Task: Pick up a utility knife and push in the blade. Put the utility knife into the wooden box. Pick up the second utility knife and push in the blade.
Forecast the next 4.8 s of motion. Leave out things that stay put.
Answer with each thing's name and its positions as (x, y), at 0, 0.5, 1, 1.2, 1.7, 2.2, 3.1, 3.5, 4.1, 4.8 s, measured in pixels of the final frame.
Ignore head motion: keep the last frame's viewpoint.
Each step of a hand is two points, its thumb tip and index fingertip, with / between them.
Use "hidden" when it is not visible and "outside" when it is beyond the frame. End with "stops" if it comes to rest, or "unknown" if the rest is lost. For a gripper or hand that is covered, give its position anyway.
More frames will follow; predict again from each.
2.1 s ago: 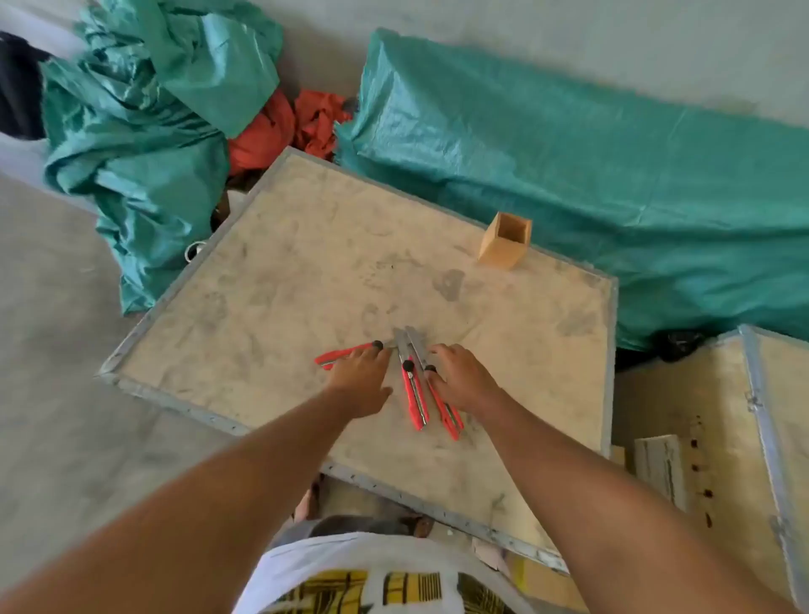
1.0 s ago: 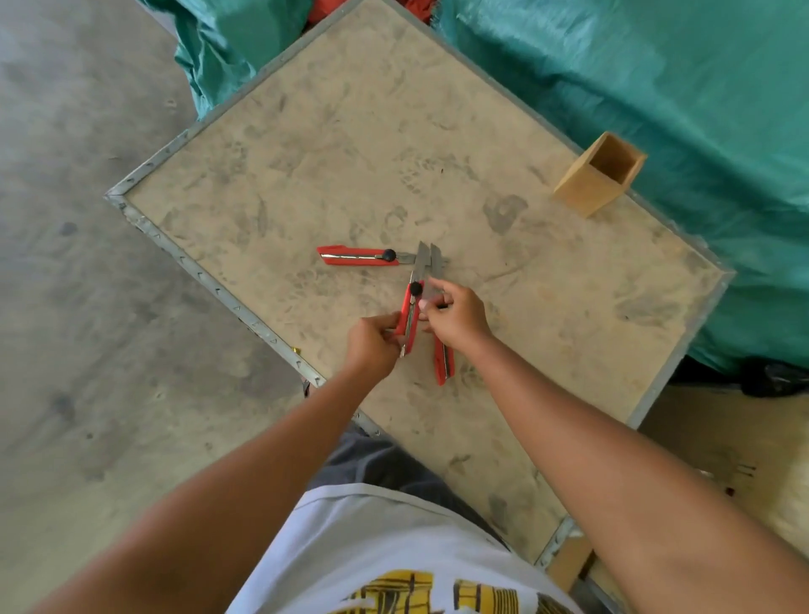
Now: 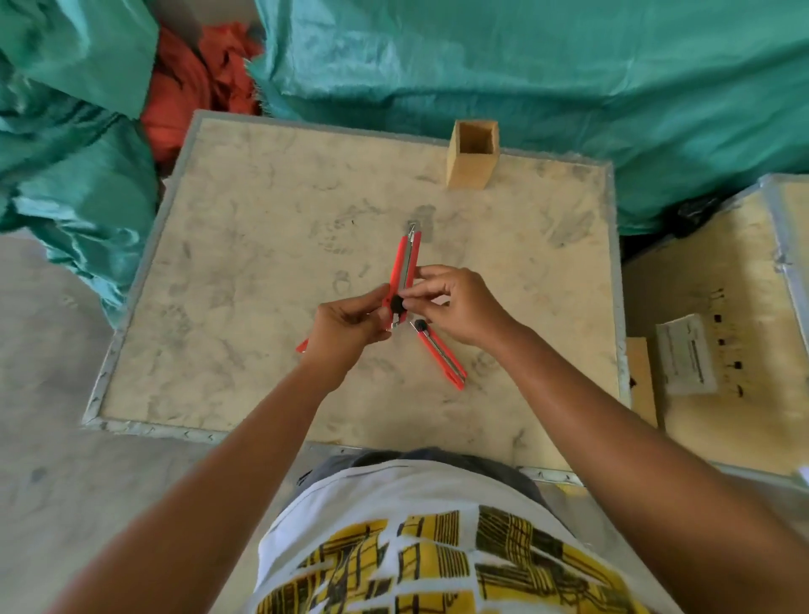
red utility knife: (403, 275) (378, 272) (371, 279) (384, 279) (459, 197) (495, 117) (494, 130) stops
red utility knife: (303, 346) (303, 346) (303, 346) (303, 346) (303, 346) (303, 346) (303, 346) (303, 346) (331, 323) (320, 296)
left hand: (388, 313)/(389, 286) (348, 311)/(357, 288) (335, 319)/(346, 295) (348, 322)/(358, 295) (428, 222)/(435, 200) (468, 146)/(449, 112) (430, 202)/(426, 188) (351, 305)/(343, 290) (325, 346)/(335, 326) (309, 324)/(329, 289)
right hand: (409, 305)/(402, 292) (357, 313)/(367, 295) (347, 319)/(349, 299) (356, 314)/(368, 303) (464, 193)/(462, 164) (502, 112)/(500, 97) (457, 232)/(453, 220) (381, 316)/(376, 304) (348, 319)/(350, 316) (343, 279)/(342, 269)

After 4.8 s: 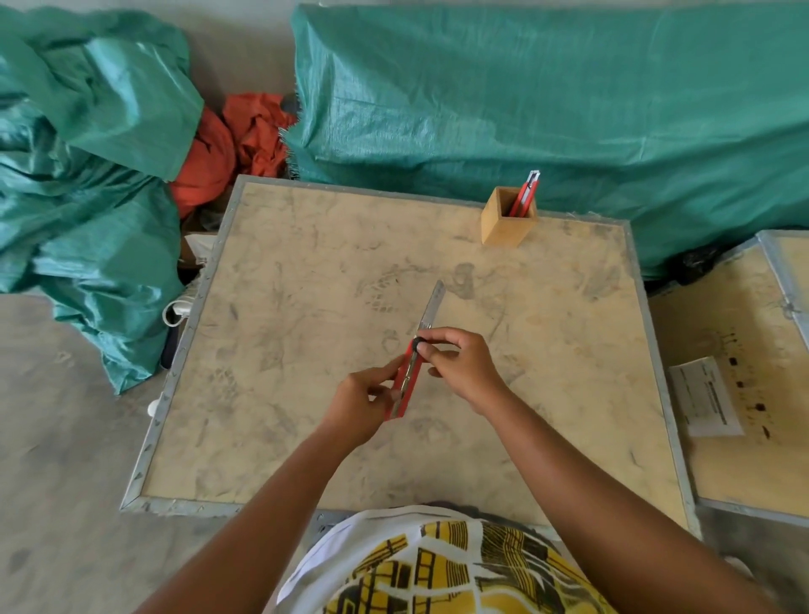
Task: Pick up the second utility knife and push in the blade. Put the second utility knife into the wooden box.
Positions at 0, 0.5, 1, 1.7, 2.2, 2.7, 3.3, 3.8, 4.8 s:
red utility knife: (410, 367) (447, 343) (442, 317) (445, 306) (456, 301) (473, 298) (565, 170) (538, 180) (541, 200)
left hand: (389, 393)/(408, 357) (431, 371)/(442, 333) (419, 347)/(430, 312) (425, 337)/(429, 311) (434, 334)/(437, 308) (450, 327)/(455, 300) (534, 195)/(540, 182) (510, 209)/(513, 190) (480, 329)/(470, 307)
right hand: (420, 346)/(418, 336) (456, 313)/(449, 301) (442, 339)/(435, 321) (440, 348)/(441, 327) (444, 344)/(447, 323) (478, 300)/(477, 280) (569, 175)/(569, 158) (540, 192)/(538, 181) (519, 336)/(507, 326)

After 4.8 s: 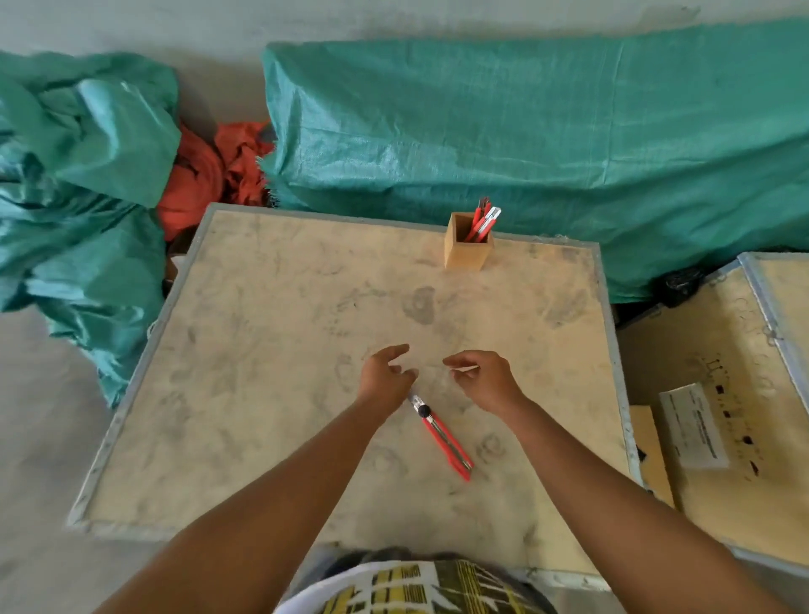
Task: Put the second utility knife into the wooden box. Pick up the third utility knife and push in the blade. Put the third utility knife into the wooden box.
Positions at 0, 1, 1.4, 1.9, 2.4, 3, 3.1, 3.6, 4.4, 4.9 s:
red utility knife: (442, 437) (459, 462) (453, 426) (445, 403) (449, 372) (464, 340) (466, 337) (474, 330) (480, 240) (467, 227)
left hand: (415, 372)/(408, 349) (463, 494)/(469, 457) (449, 468)/(462, 429) (443, 446)/(437, 411) (445, 413)/(445, 376) (463, 373)/(461, 340) (464, 369)/(462, 337) (471, 363)/(468, 332) (470, 250)/(480, 223) (450, 259)/(453, 232)
right hand: (459, 377)/(447, 366) (461, 442)/(453, 431) (469, 403)/(458, 389) (464, 439)/(450, 419) (463, 427)/(450, 408) (474, 396)/(474, 372) (476, 390)/(468, 362) (477, 384)/(488, 361) (498, 228)/(494, 209) (477, 227)/(473, 213)

